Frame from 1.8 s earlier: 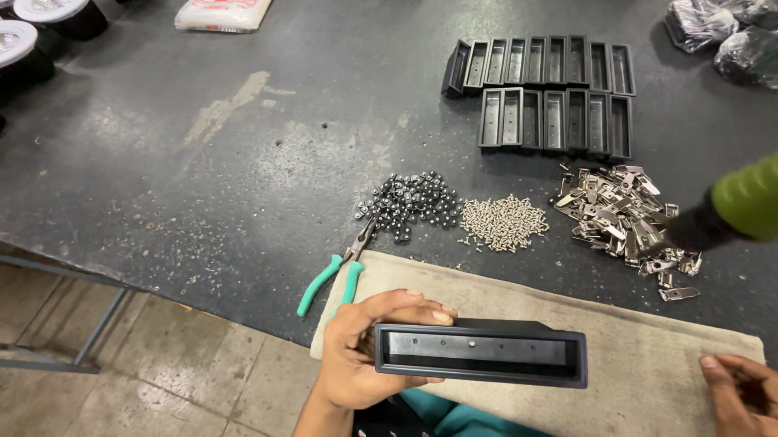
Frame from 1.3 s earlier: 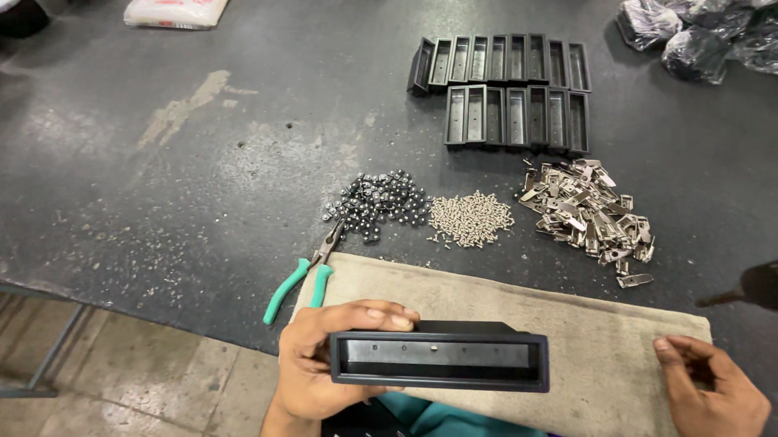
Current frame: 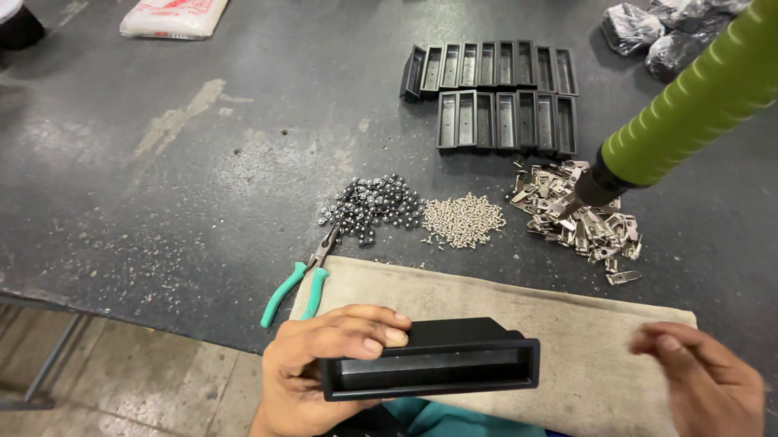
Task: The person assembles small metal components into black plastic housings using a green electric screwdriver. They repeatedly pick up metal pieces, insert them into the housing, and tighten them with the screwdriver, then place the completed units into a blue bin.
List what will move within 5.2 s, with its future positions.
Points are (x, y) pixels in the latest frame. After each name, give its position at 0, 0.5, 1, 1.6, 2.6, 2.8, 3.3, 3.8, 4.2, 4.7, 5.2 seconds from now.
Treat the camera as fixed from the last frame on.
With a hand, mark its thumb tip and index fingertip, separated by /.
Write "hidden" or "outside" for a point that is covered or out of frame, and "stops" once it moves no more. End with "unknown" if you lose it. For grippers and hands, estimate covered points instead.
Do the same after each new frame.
black plastic housing: (432, 362) (442, 392) (447, 415) outside (393, 378) (419, 381) (423, 406) (421, 334) (469, 309) (478, 300) (472, 303)
left hand: (391, 398)/(377, 347) (400, 435)/(384, 386) outside/(357, 384) outside/(359, 375) (327, 426)/(289, 347) (353, 423)/(335, 354) (391, 436)/(393, 378) (391, 338)/(362, 296) (457, 370)/(394, 291) (470, 397)/(476, 351) (510, 402)/(464, 316)
right hand: (666, 342)/(648, 331) (503, 381)/(512, 372) (434, 410)/(476, 381) (377, 414)/(439, 381) (446, 416)/(446, 329) (427, 421)/(428, 306) (415, 399)/(415, 290) (463, 374)/(459, 331) (490, 326)/(476, 316) (507, 328)/(472, 322) (504, 326)/(471, 326)

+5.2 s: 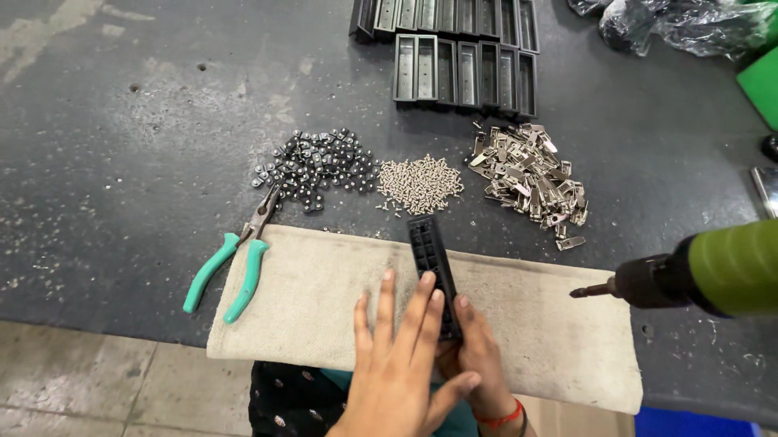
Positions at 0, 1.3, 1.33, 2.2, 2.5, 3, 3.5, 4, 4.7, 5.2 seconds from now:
black plastic housing: (433, 277) (419, 289) stops
green electric screwdriver: (723, 268) outside outside (682, 241) (634, 251) (651, 268) (674, 275) (665, 278) (625, 251) (617, 234)
left hand: (478, 383)/(431, 296) (422, 356)/(424, 323) (420, 358)/(424, 325) (391, 173)/(393, 164) (373, 166)/(377, 159) (373, 179)/(374, 176) (378, 181)/(380, 178) (376, 181)/(378, 176) (372, 179)/(375, 175) (368, 170)/(370, 165)
right hand: (466, 299)/(430, 299) outside outside (550, 241)/(573, 205) (539, 249)/(559, 217) (528, 264)/(554, 227) (542, 270)/(567, 231) (546, 276)/(565, 241) (518, 244)/(536, 222) (486, 229)/(508, 210)

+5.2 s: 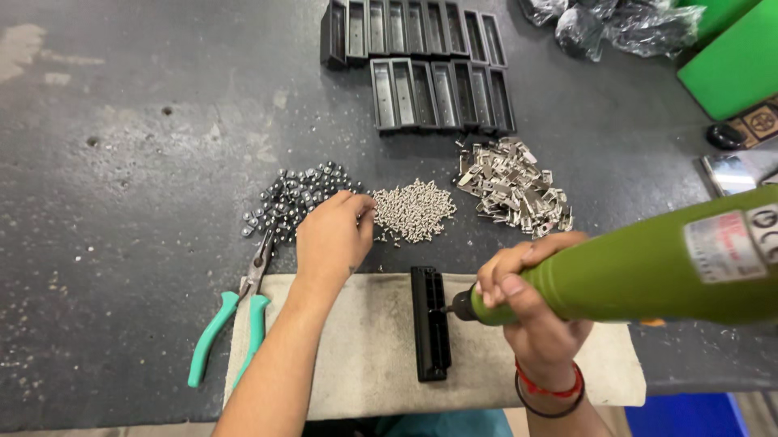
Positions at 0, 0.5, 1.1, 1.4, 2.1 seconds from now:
green electric screwdriver: (638, 269) (697, 262) outside outside outside
left hand: (370, 211)/(371, 205) (372, 215)/(374, 211) (381, 211)/(379, 207) (380, 178)/(376, 165) (298, 219)/(554, 172)
right hand: (515, 277)/(536, 258) (558, 287)/(572, 254) outside outside outside

